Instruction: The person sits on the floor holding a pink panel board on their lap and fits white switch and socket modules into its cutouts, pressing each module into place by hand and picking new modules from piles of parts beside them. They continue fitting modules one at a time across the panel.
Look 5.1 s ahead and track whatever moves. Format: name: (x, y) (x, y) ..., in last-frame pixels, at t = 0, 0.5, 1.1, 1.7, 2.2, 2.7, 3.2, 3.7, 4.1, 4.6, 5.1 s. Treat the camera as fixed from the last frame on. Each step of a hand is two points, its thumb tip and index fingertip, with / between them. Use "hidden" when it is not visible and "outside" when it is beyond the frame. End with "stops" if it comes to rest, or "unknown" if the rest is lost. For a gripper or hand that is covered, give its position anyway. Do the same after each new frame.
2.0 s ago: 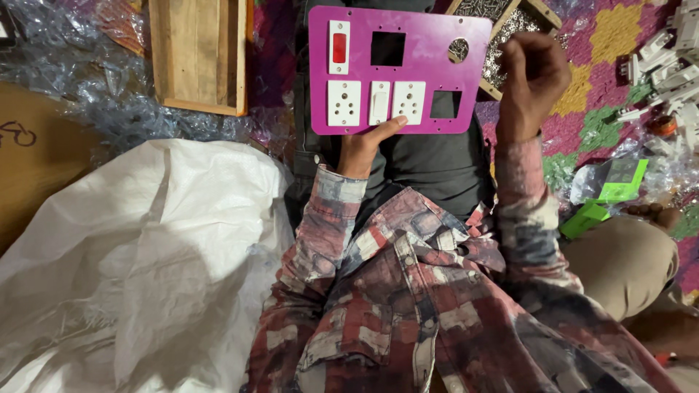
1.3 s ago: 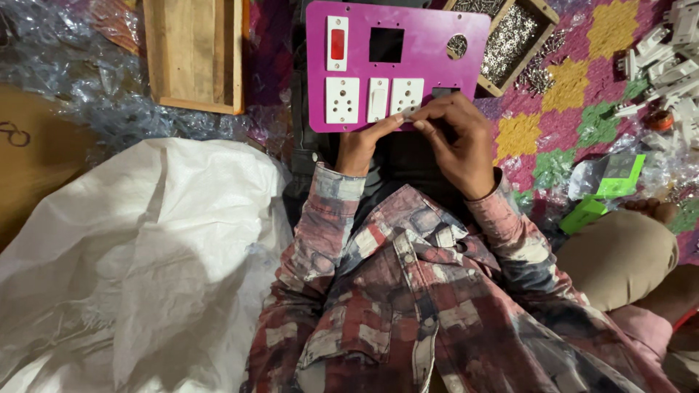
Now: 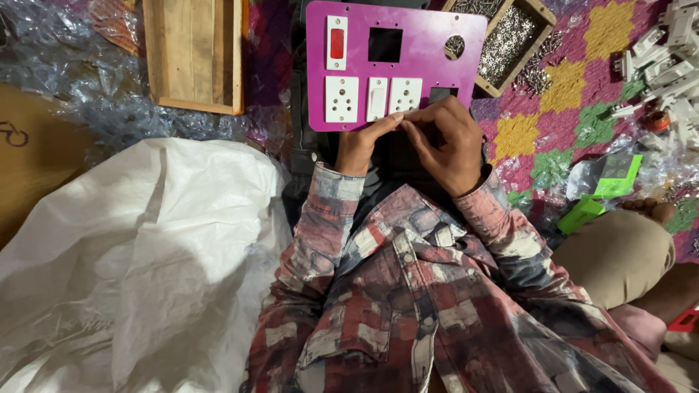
pink panel board: (394, 68) (397, 66) (392, 68) (398, 56) (509, 35) (381, 88) (370, 83) (360, 80) (341, 84) (350, 96) (352, 96)
left hand: (393, 117)/(393, 105) (395, 117)/(397, 107) (393, 113)/(389, 99) (376, 128)/(381, 85) (358, 132)/(387, 68) (333, 132)/(385, 102) (324, 127)/(351, 119) (317, 131)/(350, 115) (303, 131)/(326, 91) (309, 127)/(339, 99) (323, 136)/(370, 111)
right hand: (407, 123)/(413, 115) (406, 128)/(413, 121) (408, 126)/(406, 116) (425, 111)/(435, 103) (542, 85)/(531, 84) (458, 84)/(445, 100) (443, 84)/(435, 94) (431, 88)/(431, 88) (403, 96)/(409, 68) (469, 64)/(471, 50) (496, 65)/(496, 62)

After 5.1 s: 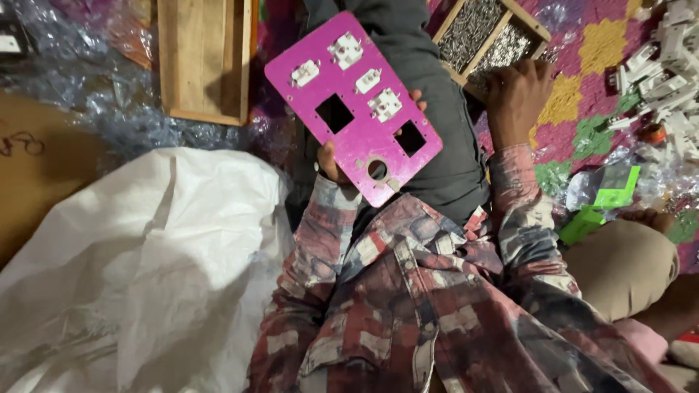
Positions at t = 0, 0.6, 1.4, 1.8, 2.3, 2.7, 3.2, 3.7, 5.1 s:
left hand: (326, 146)/(373, 122) (332, 144)/(368, 130) (334, 142)/(363, 121) (336, 142)/(367, 123) (337, 151)/(366, 129) (345, 157)/(373, 130) (345, 161)/(370, 127) (330, 151)/(364, 123) (332, 153)/(371, 121)
right hand: (495, 79)/(495, 76) (494, 79)/(500, 76) (493, 79)/(498, 79) (491, 72)/(499, 70) (414, 100)/(413, 92) (409, 101)/(408, 92) (405, 105)/(408, 95) (406, 119)/(408, 106) (401, 116)/(414, 106)

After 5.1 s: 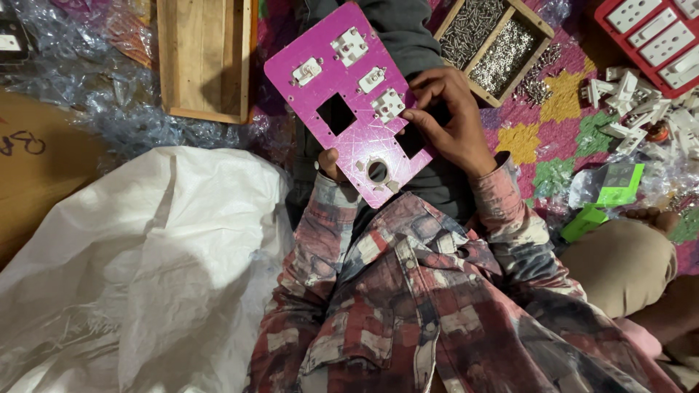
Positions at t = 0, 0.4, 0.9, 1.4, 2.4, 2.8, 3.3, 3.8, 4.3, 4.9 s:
pink panel board: (354, 105) (354, 106) (353, 107) (351, 106) (360, 87) (357, 86) (353, 86) (353, 85) (357, 85) (362, 84)
white switch module: hidden hidden hidden hidden hidden hidden (565, 112) (557, 118) (548, 98) (423, 98)
left hand: (332, 152)/(371, 119) (332, 149)/(368, 121) (332, 150)/(368, 120) (334, 157)/(366, 117) (379, 129)/(375, 107) (390, 126)/(390, 104) (383, 126)/(377, 105) (383, 128)/(376, 106) (386, 128)/(381, 111) (394, 128)/(389, 112)
right hand: (402, 114)/(415, 104) (403, 115)/(411, 100) (402, 116)/(413, 103) (397, 193)/(405, 123) (453, 76)/(434, 72) (558, 77)/(577, 70) (553, 115)/(570, 114) (549, 102)/(582, 100) (535, 94)/(554, 88) (425, 117)/(425, 107)

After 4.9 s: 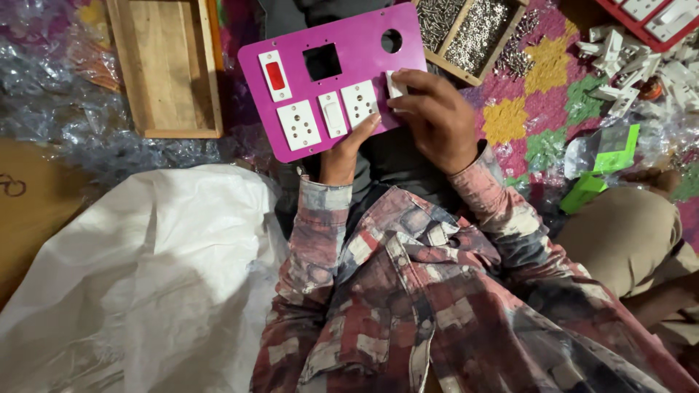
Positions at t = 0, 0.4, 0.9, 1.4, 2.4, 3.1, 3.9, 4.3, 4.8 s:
pink panel board: (334, 81) (338, 80) (330, 82) (330, 85) (343, 88) (345, 90) (350, 96) stops
white switch module: (395, 88) (391, 91) (382, 100) (385, 106) (395, 114) (399, 115) stops
left hand: (373, 121)/(366, 105) (374, 118)/(366, 101) (373, 119)/(364, 103) (374, 125)/(366, 108) (383, 134)/(377, 118) (386, 135)/(389, 122) stops
right hand: (400, 107)/(398, 98) (391, 129)/(388, 107) (384, 136)/(387, 112) (451, 31)/(455, 19) (466, 13)/(478, 14) (425, 85)/(427, 81) (403, 107)/(409, 96) (404, 101)/(413, 94) (400, 101)/(407, 95)

